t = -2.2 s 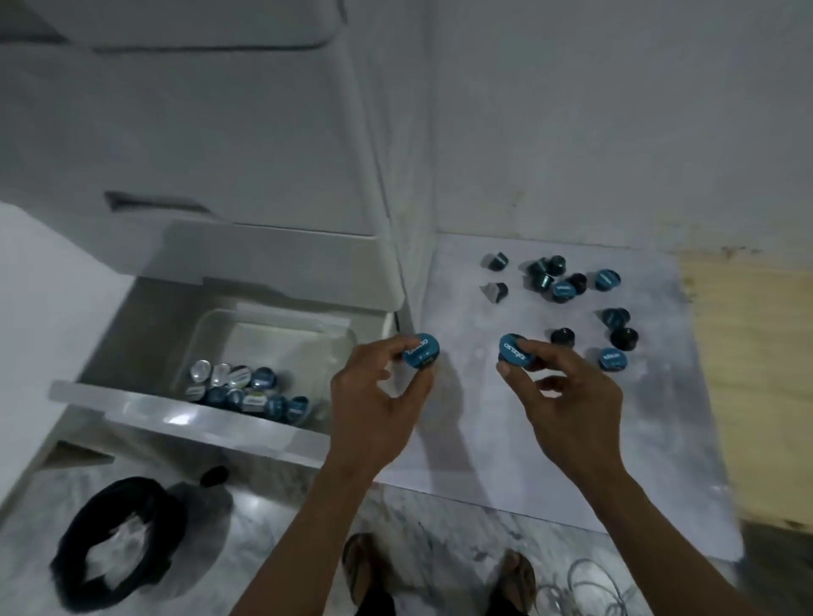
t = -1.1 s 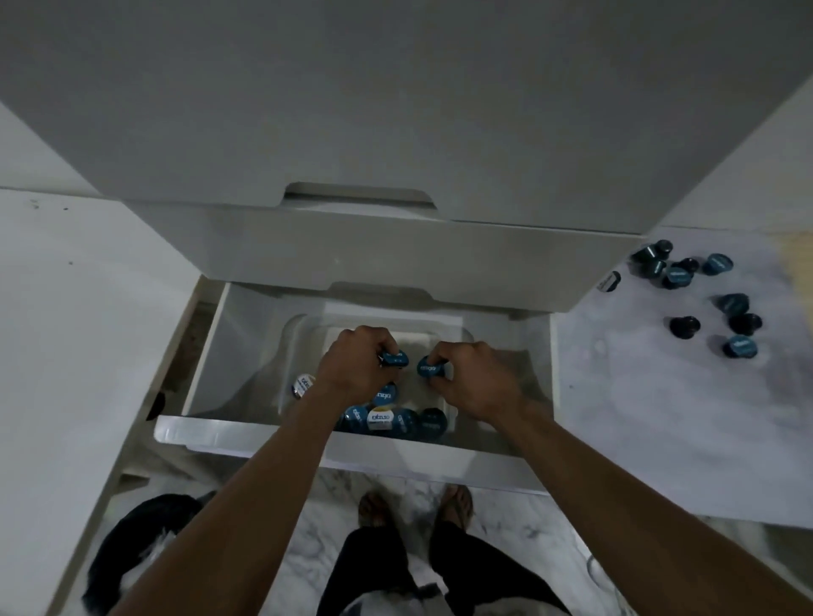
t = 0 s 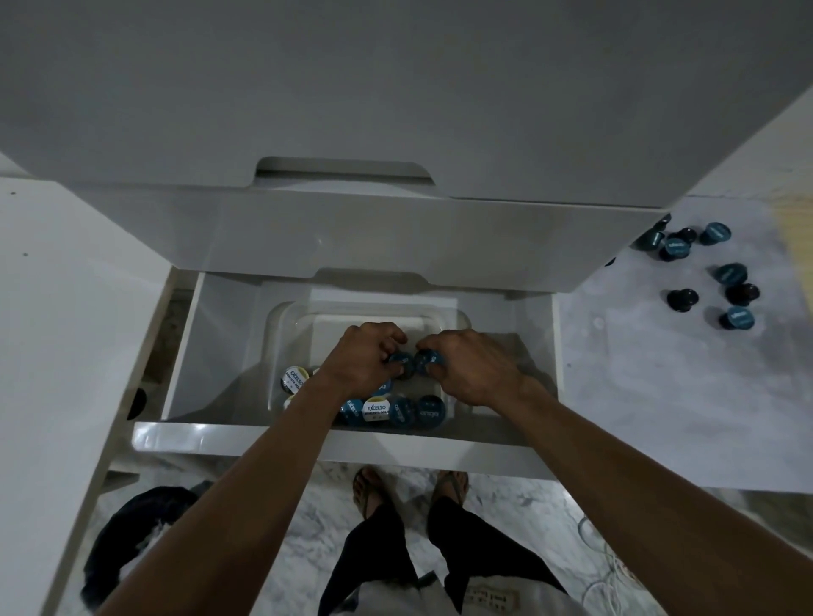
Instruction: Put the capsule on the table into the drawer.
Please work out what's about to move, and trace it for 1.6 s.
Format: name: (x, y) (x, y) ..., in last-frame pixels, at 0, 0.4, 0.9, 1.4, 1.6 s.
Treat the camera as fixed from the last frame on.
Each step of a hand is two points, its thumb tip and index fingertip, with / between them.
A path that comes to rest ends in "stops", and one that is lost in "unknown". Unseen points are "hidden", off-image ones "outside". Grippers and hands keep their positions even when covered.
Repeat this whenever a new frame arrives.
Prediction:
teal coffee capsule: (401, 363) (407, 377) (407, 377) (407, 384) (407, 384)
teal coffee capsule: (428, 362) (431, 378) (430, 380) (435, 387) (435, 387)
left hand: (401, 370)/(405, 344) (396, 378)/(405, 359) (399, 377)/(405, 356) (411, 354)/(399, 329) (440, 347)/(429, 322)
right hand: (427, 361)/(419, 349) (429, 375)/(424, 374) (429, 371)/(415, 351) (439, 352)/(441, 319) (475, 360)/(484, 328)

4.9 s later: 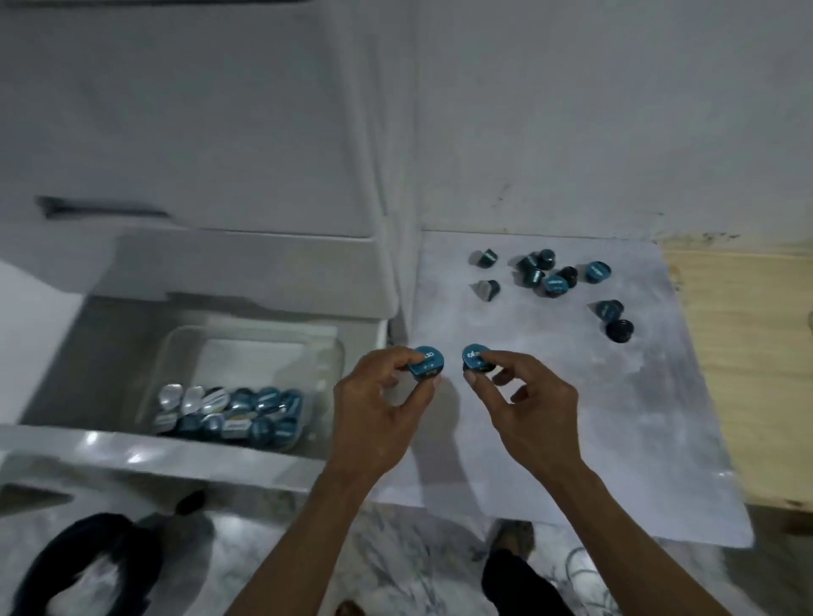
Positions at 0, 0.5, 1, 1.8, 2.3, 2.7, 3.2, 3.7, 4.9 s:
teal coffee capsule: (426, 362) (126, 432) (133, 362) (180, 366) (176, 372) stops
teal coffee capsule: (476, 358) (266, 416) (195, 359) (207, 365) (200, 375) stops
teal coffee capsule: (619, 330) (619, 330) (619, 330) (619, 330) (619, 330) (619, 330) (619, 330) (619, 330) (642, 334)
left hand: (431, 378)/(422, 356) (132, 450)/(119, 425) (134, 374)/(131, 358) (178, 374)/(183, 360) (172, 366)/(181, 360) (176, 360)/(186, 339) (405, 402)/(403, 375) (610, 369)/(605, 341) (622, 296)/(622, 293)
right hand: (472, 376)/(483, 358) (256, 443)/(260, 422) (186, 372)/(187, 358) (203, 378)/(206, 365) (202, 376)/(201, 365) (197, 362)/(221, 336) (441, 419)/(473, 386) (708, 385)/(733, 364) (647, 334)/(644, 333)

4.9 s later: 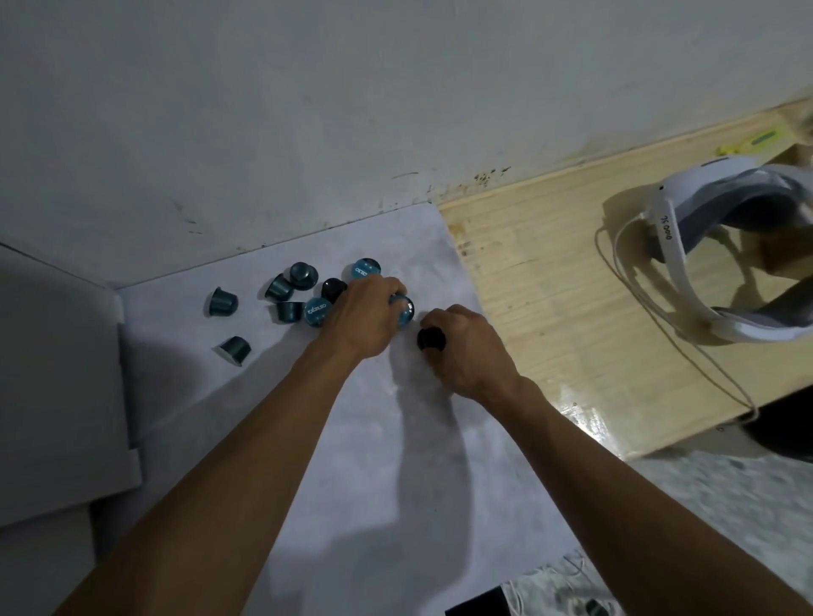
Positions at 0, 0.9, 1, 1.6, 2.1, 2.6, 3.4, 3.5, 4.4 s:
teal coffee capsule: (401, 309) (398, 312) (396, 313) (286, 403) outside outside outside outside outside
teal coffee capsule: (431, 339) (431, 318) (432, 320) (356, 360) outside outside outside outside outside
left hand: (396, 299)/(399, 290) (408, 321)/(394, 304) (406, 325)/(392, 306) (305, 416)/(280, 392) outside outside outside outside outside
right hand: (432, 342)/(430, 340) (423, 331)/(438, 319) (428, 329)/(441, 321) (361, 383)/(372, 357) outside outside outside outside outside

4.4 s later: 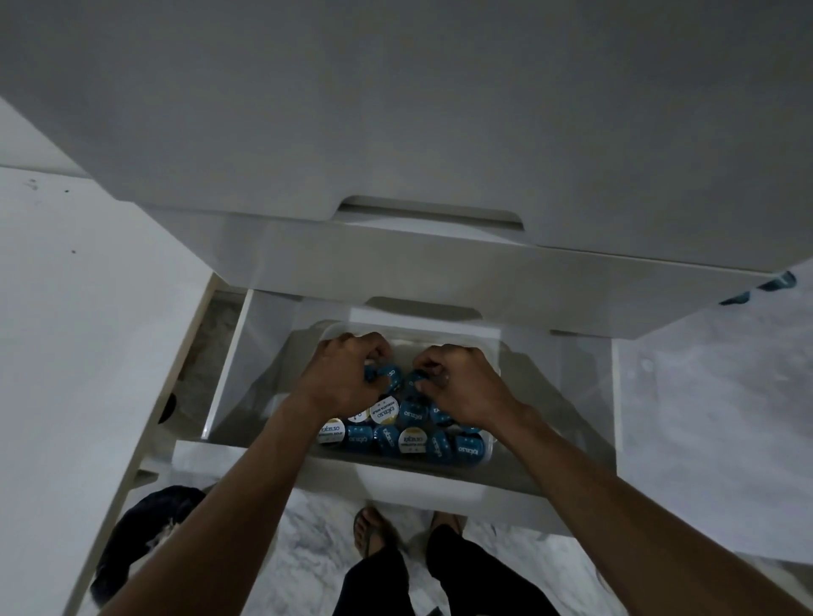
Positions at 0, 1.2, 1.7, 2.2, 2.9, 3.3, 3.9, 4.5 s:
left hand: (388, 378)/(390, 356) (745, 461)/(746, 426) outside/(804, 377) (703, 310)/(681, 270) (685, 278)/(672, 293) (687, 303)/(671, 279) (672, 307)/(664, 279) (669, 307)/(663, 290)
right hand: (419, 382)/(414, 361) (799, 480)/outside outside (791, 312)/(803, 288) (732, 304)/(735, 286) (733, 302)/(736, 291) (732, 303)/(736, 295) (739, 309)/(743, 301)

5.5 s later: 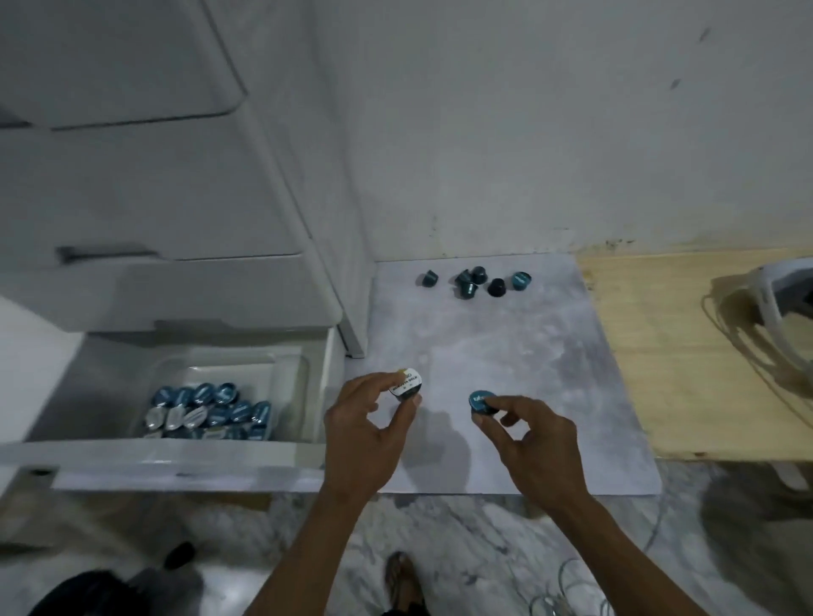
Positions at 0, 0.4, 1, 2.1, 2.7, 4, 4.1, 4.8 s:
white-lidded coffee capsule: (405, 384) (214, 379) (224, 367) (242, 376) (245, 389) stops
teal coffee capsule: (483, 403) (311, 379) (250, 368) (265, 378) (263, 390) stops
left hand: (415, 398)/(407, 374) (221, 392)/(212, 371) (222, 370)/(226, 362) (239, 380)/(245, 369) (241, 387)/(247, 379) (439, 370)/(431, 347) (456, 361)/(447, 337) (438, 274)/(418, 268)
right hand: (478, 420)/(489, 401) (306, 397)/(310, 379) (243, 372)/(245, 366) (256, 377)/(259, 378) (257, 383)/(258, 387) (487, 372)/(501, 351) (506, 360)/(518, 340) (471, 275)/(484, 266)

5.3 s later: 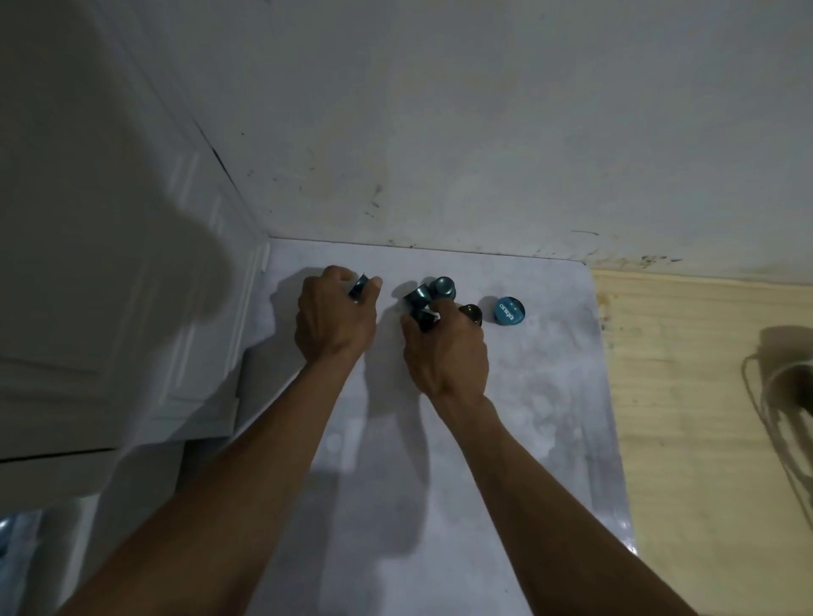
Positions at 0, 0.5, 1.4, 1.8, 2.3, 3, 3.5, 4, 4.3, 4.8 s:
teal coffee capsule: (360, 288) (370, 295) (329, 386) outside outside outside outside outside outside outside
white-lidded coffee capsule: (428, 318) (419, 332) (418, 386) outside outside outside outside outside outside outside
left hand: (376, 276)/(353, 277) (381, 310)/(371, 288) (341, 402)/(329, 380) outside outside outside outside outside outside outside
right hand: (410, 312)/(429, 306) (417, 344)/(424, 334) (414, 400)/(426, 376) outside outside outside outside outside outside outside

